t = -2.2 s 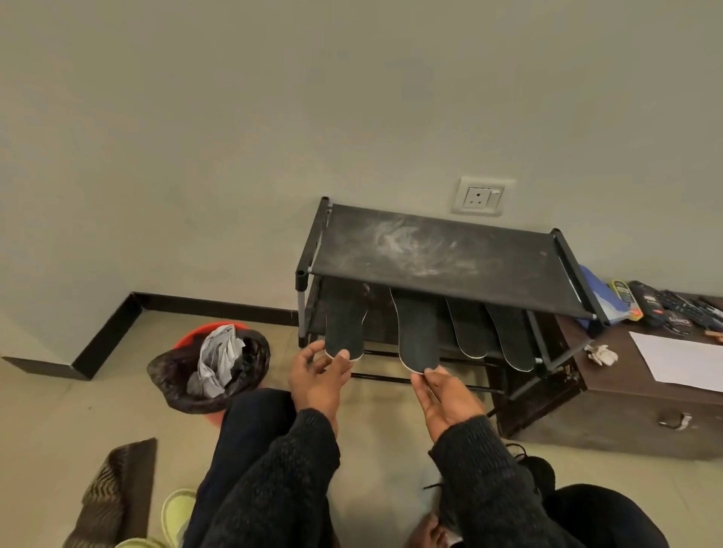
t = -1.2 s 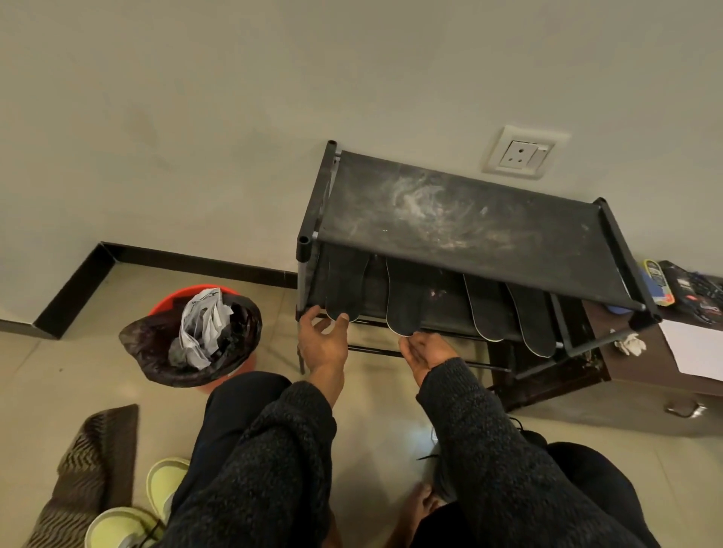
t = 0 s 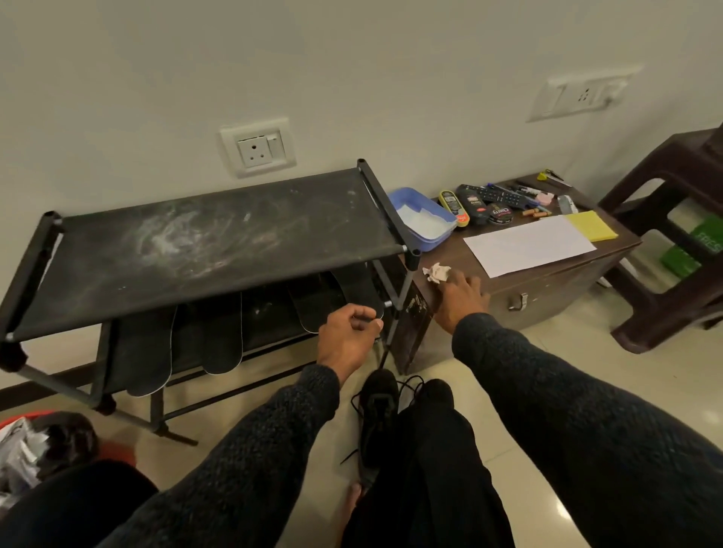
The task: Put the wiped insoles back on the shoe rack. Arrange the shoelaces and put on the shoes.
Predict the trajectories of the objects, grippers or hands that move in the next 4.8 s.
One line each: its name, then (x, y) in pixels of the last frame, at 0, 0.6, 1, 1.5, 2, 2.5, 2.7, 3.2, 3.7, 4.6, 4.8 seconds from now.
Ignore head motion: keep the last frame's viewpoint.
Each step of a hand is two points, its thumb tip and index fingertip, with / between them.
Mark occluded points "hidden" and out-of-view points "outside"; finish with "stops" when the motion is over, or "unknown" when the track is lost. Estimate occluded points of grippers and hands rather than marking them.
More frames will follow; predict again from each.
crumpled white tissue: (436, 273) (424, 300) (285, 327) outside outside hidden hidden hidden hidden hidden hidden
black lace-up sneaker: (435, 395) (435, 395) (435, 395) (435, 395) (435, 395) (435, 395) (435, 395) (435, 395) (435, 395) (435, 395) (433, 420)
left hand: (378, 320)/(374, 312) (389, 320)/(384, 310) (266, 338)/(269, 329) outside outside (61, 378)/(67, 369) (161, 338)/(164, 331) (396, 328)/(394, 323) (457, 387)/(452, 381) (419, 461)/(411, 462) (416, 461)/(410, 463)
right hand: (436, 311)/(439, 292) (442, 308)/(440, 310) (297, 336)/(313, 334) outside/(0, 442) outside (114, 378)/(109, 379) (204, 333)/(202, 332) (438, 329)/(434, 325) (481, 396)/(480, 398) (424, 491)/(416, 469) (417, 479)/(416, 473)

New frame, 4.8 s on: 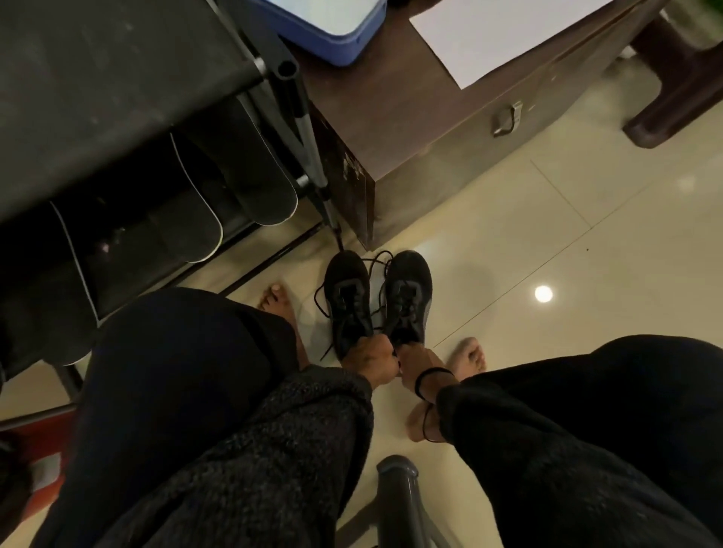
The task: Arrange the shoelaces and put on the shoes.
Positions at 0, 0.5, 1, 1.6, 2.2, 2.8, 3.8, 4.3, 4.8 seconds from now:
black lace-up sneaker: (406, 307) (415, 348) (480, 357) (415, 183) (428, 146) (416, 151) (427, 124) (419, 130) (410, 127)
blue plastic tub: (325, 11) (325, 11) (325, 11) (325, 11) outside outside outside stops
left hand: (393, 357)/(387, 357) (403, 321)/(401, 329) (442, 284)/(410, 304) (399, 166)/(384, 115) (415, 119)/(397, 97) (421, 115)/(395, 83) (420, 114)/(398, 125) (405, 112)/(381, 123) (345, 146)/(328, 209)
right hand: (399, 367)/(397, 359) (408, 342)/(412, 332) (502, 483)/(529, 423) (433, 271)/(445, 242) (373, 24)/(360, 4) (300, 50)/(299, 53) outside (516, 66)/(541, 87) (427, 124)/(450, 119)

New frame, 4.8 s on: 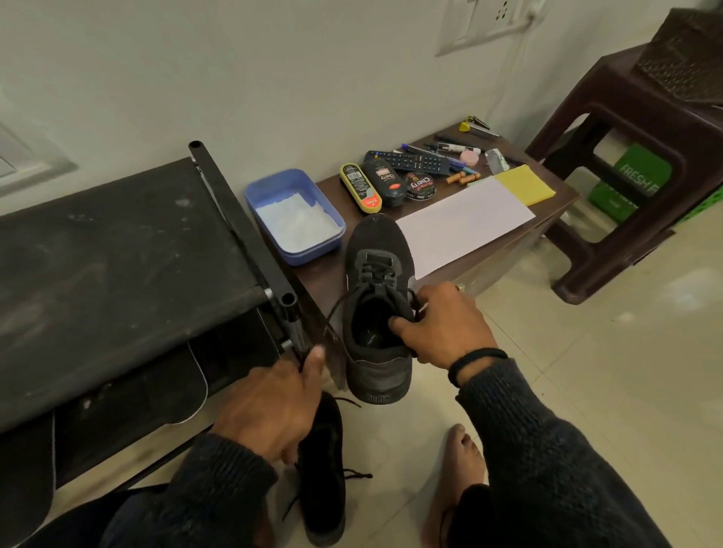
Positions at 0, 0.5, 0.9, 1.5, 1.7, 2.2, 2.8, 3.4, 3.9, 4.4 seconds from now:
left hand: (326, 342)/(308, 383) (366, 286)/(376, 256) (366, 284)/(376, 272) (368, 280)/(379, 284) (377, 285)/(383, 285) (374, 281)/(382, 281) (362, 270)/(372, 268) (371, 282)/(376, 279) (362, 269)/(370, 267) (366, 266)/(371, 269)
right hand: (390, 317)/(408, 313) (384, 296)/(402, 283) (394, 283)/(389, 283) (391, 293)/(381, 294) (390, 297)/(382, 297) (405, 282)/(402, 285) (394, 279)/(386, 279) (408, 271)/(403, 273) (396, 270)/(391, 270) (406, 264)/(402, 265)

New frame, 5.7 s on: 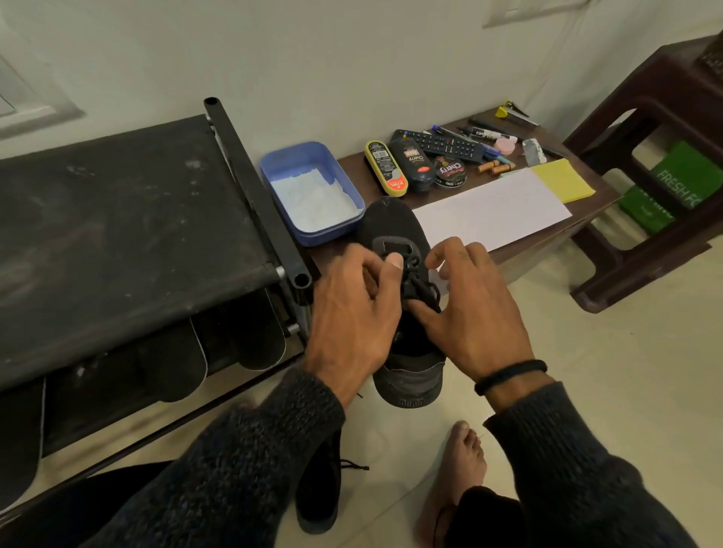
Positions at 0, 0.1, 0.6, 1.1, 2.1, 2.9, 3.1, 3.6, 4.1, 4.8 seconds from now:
black lace-up sneaker: (404, 299) (403, 298) (404, 292) (405, 297) (403, 304) (389, 394) (388, 419) (396, 439) (396, 396) (390, 342)
left hand: (395, 254)/(388, 275) (401, 263)/(390, 294) (397, 261)/(393, 265) (388, 258)/(391, 257) (345, 253)/(378, 244) unknown
right hand: (401, 303)/(426, 263) (403, 293)/(433, 259) (406, 279)/(417, 257) (425, 270)/(430, 260) (489, 236)/(505, 229) outside unknown

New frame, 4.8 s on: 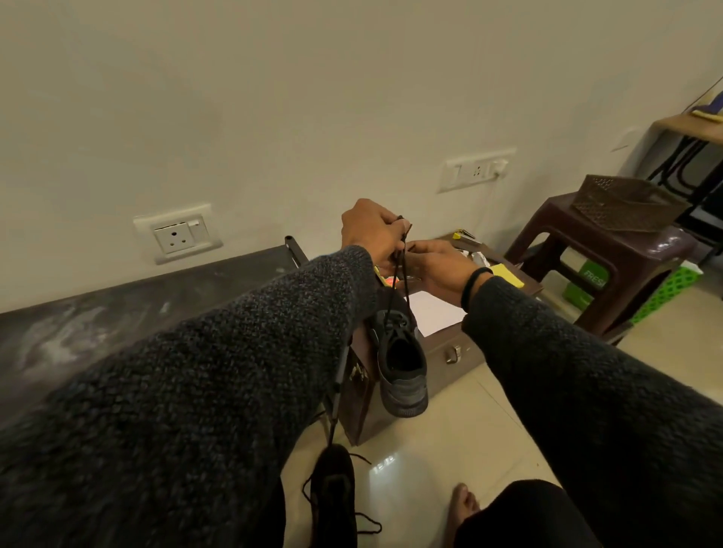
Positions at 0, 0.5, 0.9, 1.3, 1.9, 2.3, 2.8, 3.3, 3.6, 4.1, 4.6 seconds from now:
black lace-up sneaker: (399, 355) (400, 356) (401, 362) (399, 355) (391, 335) (393, 342) (396, 350) stops
left hand: (401, 223)/(403, 234) (378, 269)/(381, 279) (419, 313)/(419, 310) (400, 318)/(412, 310) (413, 338)/(419, 339) (406, 352)/(415, 339) (390, 349)/(390, 329) (394, 357)/(393, 350) (391, 358)/(385, 346) (392, 350)/(390, 331) (398, 350)/(392, 346)
right hand: (400, 258)/(389, 261) (399, 254)/(397, 273) (408, 289)/(412, 285) (422, 320)/(426, 321) (409, 318)/(411, 315) (407, 341)/(404, 333) (411, 353)/(406, 344) (396, 345)/(405, 308) (398, 351)/(408, 325) (404, 342)/(406, 338) (403, 347)/(407, 322)

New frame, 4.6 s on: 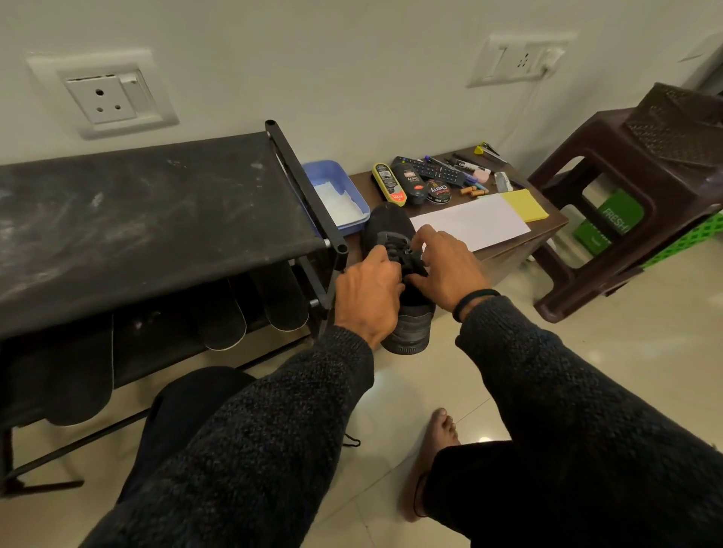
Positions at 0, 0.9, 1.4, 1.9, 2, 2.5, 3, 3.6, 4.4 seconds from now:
black lace-up sneaker: (402, 278) (399, 277) (399, 277) (396, 278) (396, 277) (397, 277) (400, 277) (397, 282) (411, 484)
left hand: (402, 281)/(394, 274) (401, 297)/(386, 249) (396, 285)/(379, 247) (397, 279)/(390, 253) (397, 282)/(390, 253) (395, 286)/(384, 249) (397, 286)/(381, 255) (398, 293)/(387, 302) (399, 460)/(388, 492)
right hand: (407, 277)/(415, 248) (405, 279)/(413, 243) (400, 288)/(412, 276) (393, 283)/(413, 241) (395, 281)/(408, 233) (393, 275)/(409, 239) (399, 276)/(424, 259) (412, 290)/(421, 290) outside/(437, 520)

